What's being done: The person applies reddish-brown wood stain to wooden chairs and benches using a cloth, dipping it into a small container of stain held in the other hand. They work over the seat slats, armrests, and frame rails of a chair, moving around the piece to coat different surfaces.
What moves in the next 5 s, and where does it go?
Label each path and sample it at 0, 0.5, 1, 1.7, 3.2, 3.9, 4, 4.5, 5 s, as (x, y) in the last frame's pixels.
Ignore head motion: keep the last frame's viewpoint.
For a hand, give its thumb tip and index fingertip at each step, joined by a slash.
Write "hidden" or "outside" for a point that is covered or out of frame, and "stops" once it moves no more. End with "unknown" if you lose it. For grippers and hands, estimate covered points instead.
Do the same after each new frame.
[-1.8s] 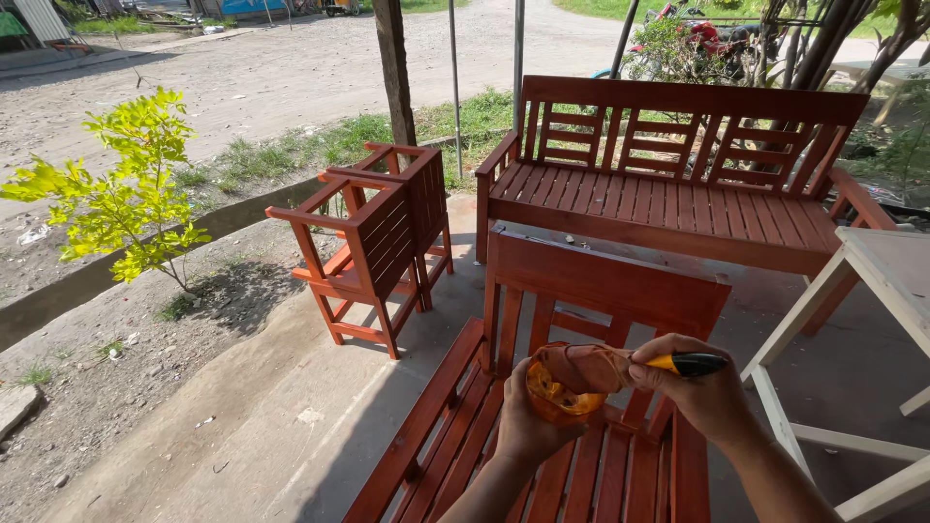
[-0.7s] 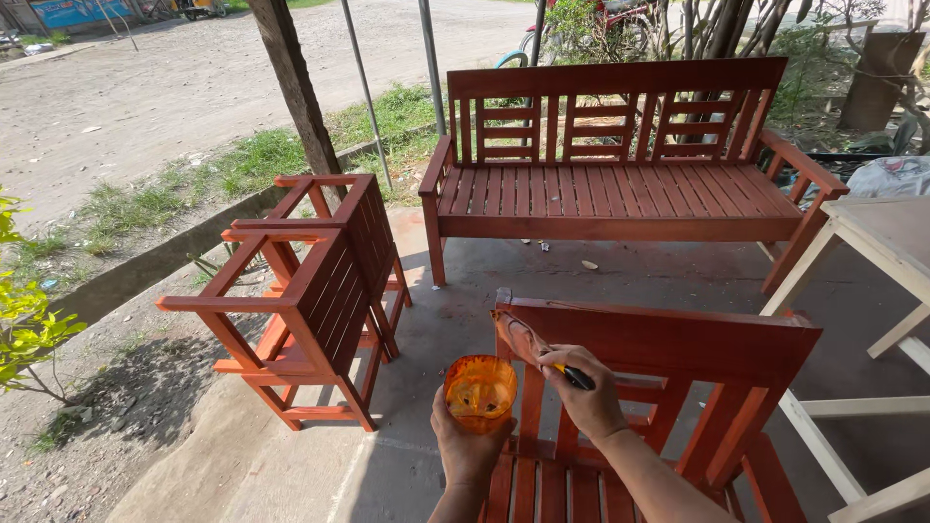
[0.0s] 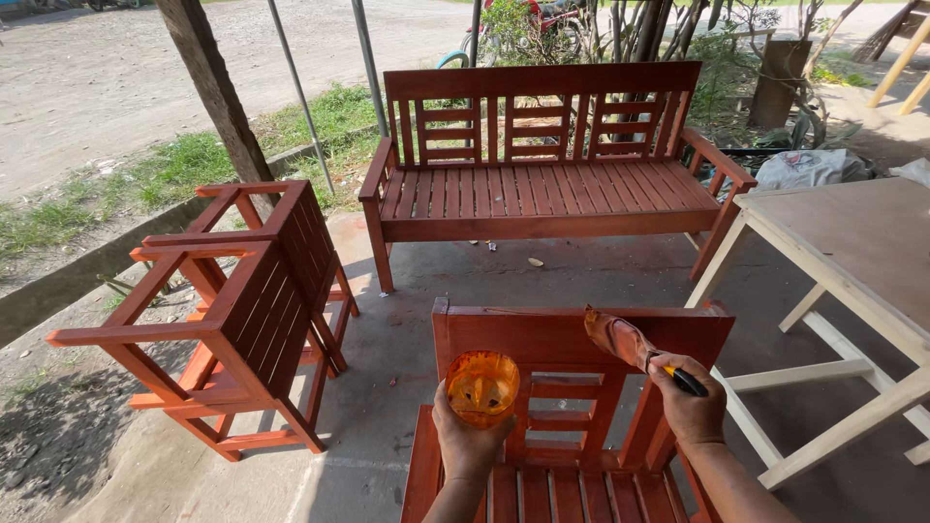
orange plastic stain cup: (482, 389) (492, 404) (409, 408) (371, 425) (385, 453) (366, 440) (367, 440) (370, 446) (380, 433)
cloth-wrapped brush with yellow-black handle: (642, 353) (769, 396) (553, 385) (471, 400) (515, 418) (446, 411) (444, 416) (449, 421) (443, 377)
left hand: (514, 418)/(445, 376) (526, 435)/(457, 392) (445, 433)/(371, 405) (413, 443)/(336, 428) (425, 472)/(350, 456) (403, 458)/(334, 441) (404, 458)/(335, 441) (406, 461)/(340, 447) (419, 452)/(349, 433)
right hand: (649, 360)/(650, 357) (762, 391)/(769, 394) (531, 385)/(535, 386) (475, 417)/(472, 415) (503, 425)/(500, 423) (456, 442)/(453, 440) (455, 448)/(451, 446) (458, 440)/(454, 440) (447, 408)/(445, 406)

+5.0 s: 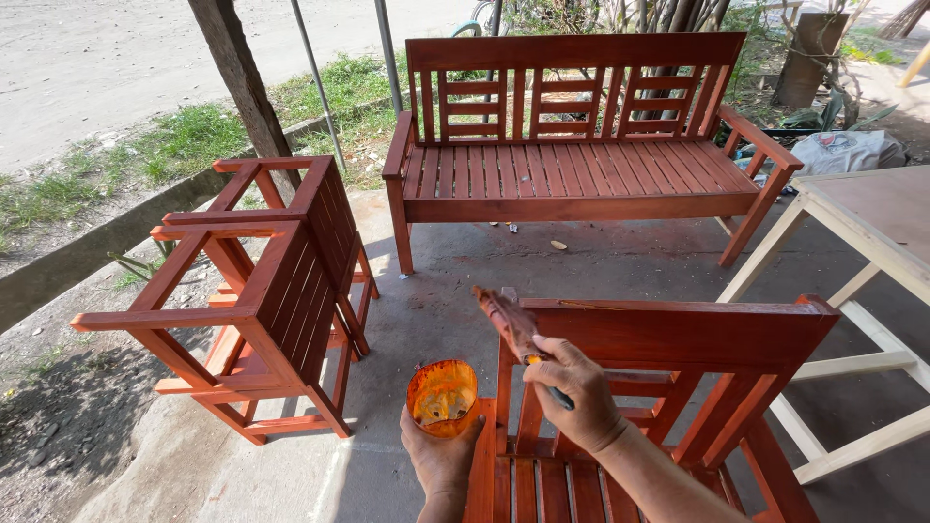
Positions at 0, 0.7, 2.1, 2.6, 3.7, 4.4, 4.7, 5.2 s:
orange plastic stain cup: (443, 398) (494, 413) (469, 439) (478, 419) (472, 428) (490, 422) (512, 414) (514, 413)
cloth-wrapped brush with yellow-black handle: (523, 341) (738, 381) (579, 414) (565, 416) (534, 470) (579, 420) (628, 412) (731, 440)
left hand: (486, 417)/(411, 398) (542, 424)/(469, 414) (513, 455)/(447, 439) (516, 434)/(456, 417) (506, 437)/(459, 425) (531, 434)/(474, 417) (554, 431)/(495, 411) (558, 431)/(497, 407)
right hand: (528, 374)/(529, 371) (742, 397)/(748, 392) (577, 436)/(578, 435) (577, 460)/(574, 462) (539, 481)/(537, 481) (586, 446)/(588, 440) (638, 428)/(640, 424) (731, 449)/(737, 451)

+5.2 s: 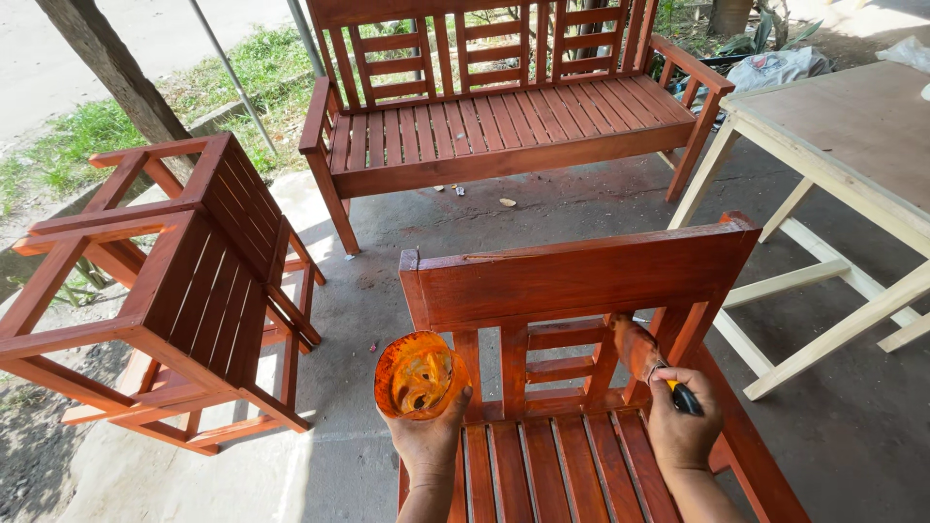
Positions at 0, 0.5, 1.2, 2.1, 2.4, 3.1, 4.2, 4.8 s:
orange plastic stain cup: (420, 376) (397, 392) (427, 387) (431, 406) (440, 409) (399, 418) (391, 445) (394, 447)
cloth-wrapped brush with yellow-black handle: (651, 365) (507, 395) (521, 408) (573, 430) (623, 433) (467, 463) (493, 465) (459, 497)
left hand: (467, 387)/(403, 373) (444, 401)/(381, 390) (470, 394)/(415, 388) (470, 410)/(427, 401) (480, 414)/(431, 406) (437, 423)/(390, 417) (429, 452)/(371, 440) (431, 457)/(371, 441)
right hand: (651, 374)/(657, 375) (509, 411)/(510, 410) (540, 451)/(530, 445) (572, 436)/(572, 433) (624, 444)/(624, 439) (474, 475)/(469, 480) (493, 474)/(486, 478) (441, 509)/(443, 516)

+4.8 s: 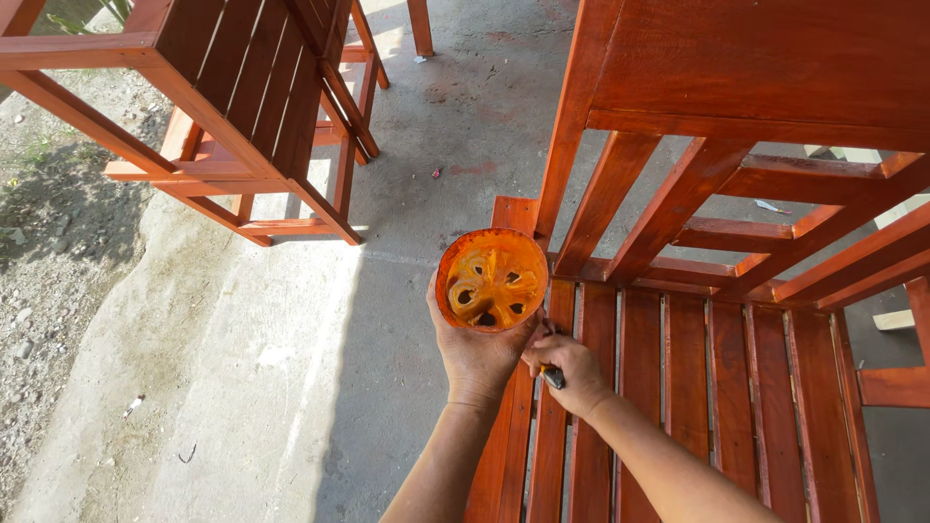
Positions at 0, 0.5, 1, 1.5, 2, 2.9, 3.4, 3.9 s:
orange plastic stain cup: (491, 282) (483, 347) (465, 413) (477, 375) (488, 350) (489, 389) (502, 380) (500, 382)
cloth-wrapped brush with yellow-black handle: (548, 356) (533, 489) outside (570, 494) (590, 314) outside (610, 406) (617, 304)
left hand: (543, 306)/(458, 267) (544, 373)/(440, 340) (528, 443)/(430, 403) (539, 398)/(440, 364) (549, 372)/(461, 341) (549, 416)/(478, 391) (558, 405)/(499, 368) (549, 404)/(495, 370)
right hand: (521, 362)/(525, 371) (542, 521)/(533, 522) outside (572, 497)/(573, 499) (584, 312)/(581, 312) outside (608, 410)/(612, 410) (614, 305)/(609, 307)

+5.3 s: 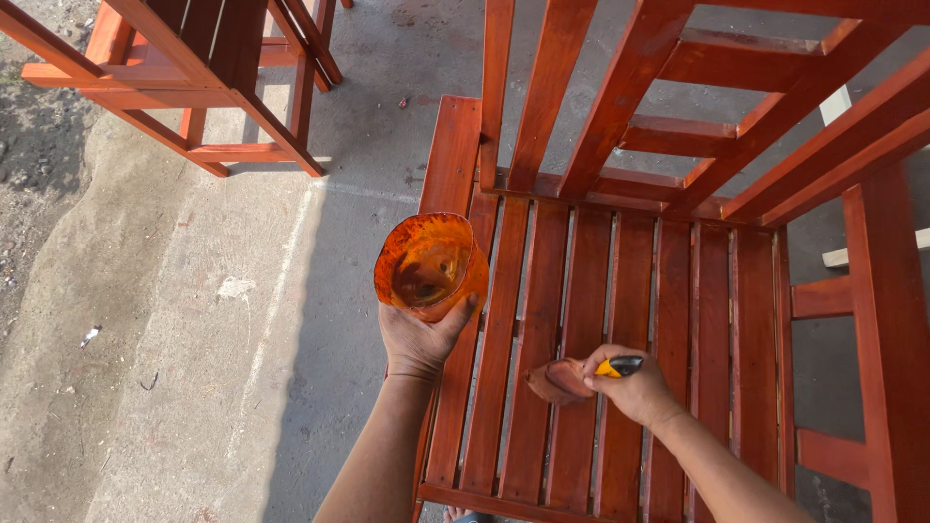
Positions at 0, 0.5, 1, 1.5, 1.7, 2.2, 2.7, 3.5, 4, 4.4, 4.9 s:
orange plastic stain cup: (430, 267) (428, 266) (424, 258) (444, 319) (424, 332) (432, 351) (415, 354) (413, 354) (416, 348) (416, 357) (424, 363)
cloth-wrapped brush with yellow-black handle: (584, 373) (607, 216) (579, 340) (561, 514) outside outside (455, 518) (445, 507) (439, 504) (444, 503) (437, 518)
left hand: (476, 295)/(435, 264) (473, 290)/(429, 258) (475, 278)/(413, 239) (501, 358)/(421, 298) (481, 376)/(408, 308) (493, 393)/(414, 322) (472, 405)/(402, 327) (471, 407)/(395, 328) (474, 409)/(397, 330) (478, 422)/(404, 332) (484, 430)/(403, 339)
right hand: (582, 378)/(586, 377) (588, 200)/(597, 199) (569, 343)/(570, 341) outside outside outside outside (429, 513)/(430, 499) (421, 514)/(420, 500) (440, 515)/(433, 497) outside/(425, 504)

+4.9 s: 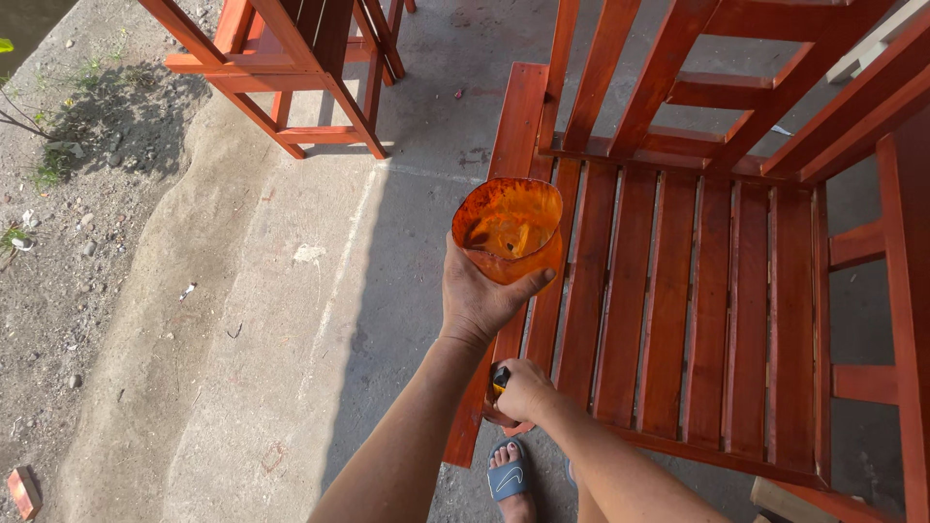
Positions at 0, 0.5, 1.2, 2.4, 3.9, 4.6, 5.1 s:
orange plastic stain cup: (509, 230) (527, 261) (579, 217) (634, 222) (502, 241) stops
cloth-wrapped brush with yellow-black handle: (501, 392) (725, 237) (619, 256) (752, 203) (652, 209) (658, 456) (714, 269)
left hand: (555, 271)/(490, 220) (557, 304)/(475, 217) (640, 283)/(528, 129) (645, 287)/(570, 157) (545, 255)/(505, 232) (546, 252)/(492, 229) (544, 255)/(503, 234)
right hand: (488, 398)/(491, 382) (709, 250)/(712, 248) (613, 265)/(625, 277) (723, 223)/(735, 219) (643, 221)/(640, 220) (664, 465)/(663, 474) (709, 273)/(710, 270)

